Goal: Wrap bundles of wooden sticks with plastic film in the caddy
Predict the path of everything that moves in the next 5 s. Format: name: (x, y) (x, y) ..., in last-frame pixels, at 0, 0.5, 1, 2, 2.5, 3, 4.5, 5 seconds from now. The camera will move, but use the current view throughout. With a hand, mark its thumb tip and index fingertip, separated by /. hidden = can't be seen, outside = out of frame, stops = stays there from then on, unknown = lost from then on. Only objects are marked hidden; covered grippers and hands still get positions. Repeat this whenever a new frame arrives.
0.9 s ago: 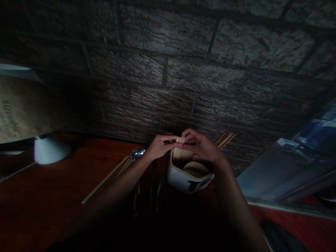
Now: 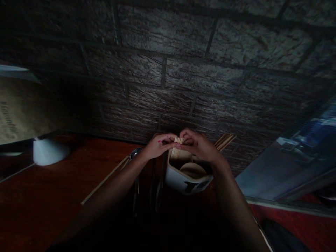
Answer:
left hand: (179, 145)/(179, 143) (179, 146)/(178, 144) (179, 146)/(178, 145) (178, 145)/(174, 149) (178, 147)/(177, 147) (173, 149)/(176, 138) (176, 140)/(174, 138) (174, 136)/(174, 136)
right hand: (178, 148)/(180, 142) (177, 148)/(180, 141) (177, 148)/(180, 143) (177, 148)/(178, 144) (178, 148)/(178, 143) (177, 152)/(177, 138) (181, 142)/(179, 143) (179, 141)/(178, 131)

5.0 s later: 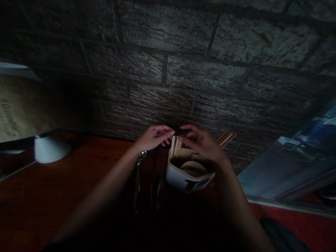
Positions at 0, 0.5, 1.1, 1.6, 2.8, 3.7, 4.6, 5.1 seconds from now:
left hand: (175, 135)/(175, 134) (176, 135)/(177, 129) (176, 138)/(177, 129) (178, 143)/(178, 141) (178, 144)/(178, 146) (177, 146)/(177, 147) stops
right hand: (180, 139)/(179, 129) (179, 136)/(179, 131) (179, 136)/(178, 129) (178, 142)/(179, 133) (179, 143)/(181, 134) (178, 143)/(180, 134) (182, 145)/(182, 137) (181, 144)/(183, 132)

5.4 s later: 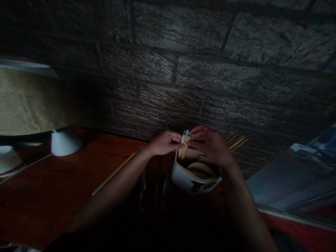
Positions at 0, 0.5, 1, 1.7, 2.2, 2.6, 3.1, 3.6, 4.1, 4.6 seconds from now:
right hand: (188, 143)/(191, 133) (190, 144)/(192, 131) (188, 143)/(192, 130) (189, 147)/(189, 137) (187, 148)/(191, 142) (187, 146)/(190, 141) (186, 147)/(186, 143) stops

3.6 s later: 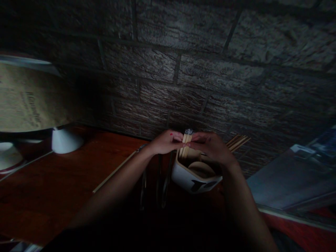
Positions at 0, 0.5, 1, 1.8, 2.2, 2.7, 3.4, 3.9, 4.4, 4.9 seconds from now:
left hand: (189, 147)/(188, 146) (188, 148)/(191, 147) (187, 149)/(189, 147) (185, 144)/(187, 136) (187, 140)/(187, 132) (187, 140)/(189, 135) (186, 142)/(188, 131) stops

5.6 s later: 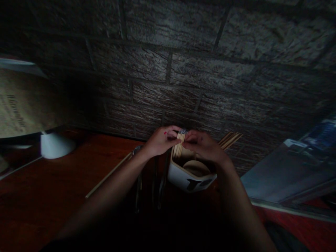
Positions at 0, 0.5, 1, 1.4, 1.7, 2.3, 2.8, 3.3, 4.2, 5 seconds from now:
right hand: (182, 145)/(184, 143) (182, 145)/(185, 142) (182, 145)/(184, 143) (179, 152)/(181, 138) (177, 158)/(173, 146) (177, 157)/(174, 147) (175, 155)/(174, 149) (175, 156)/(173, 148) (180, 151)/(178, 150) (181, 149)/(180, 150)

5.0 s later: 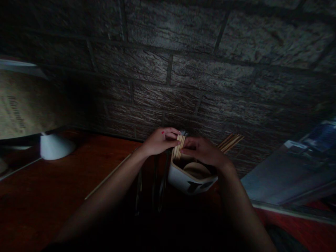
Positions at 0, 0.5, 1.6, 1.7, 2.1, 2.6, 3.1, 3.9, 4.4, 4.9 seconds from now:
bundle of brown wooden chopsticks: (228, 144) (228, 144) (228, 145) (227, 145) (216, 139) (214, 139) (212, 140) stops
left hand: (181, 143)/(182, 136) (179, 142)/(180, 132) (170, 126)/(170, 118) (170, 126)/(170, 119) (171, 125)/(170, 118) (174, 126)/(172, 120) (175, 126)/(173, 121) (174, 125)/(173, 121) stops
right hand: (181, 150)/(180, 151) (183, 151)/(182, 146) (223, 138)/(224, 140) (221, 137)/(221, 137) (209, 143)/(205, 141) (206, 144)/(201, 143) (209, 146)/(205, 146) (204, 148)/(204, 149) (204, 149)/(200, 147) (213, 148)/(209, 143)

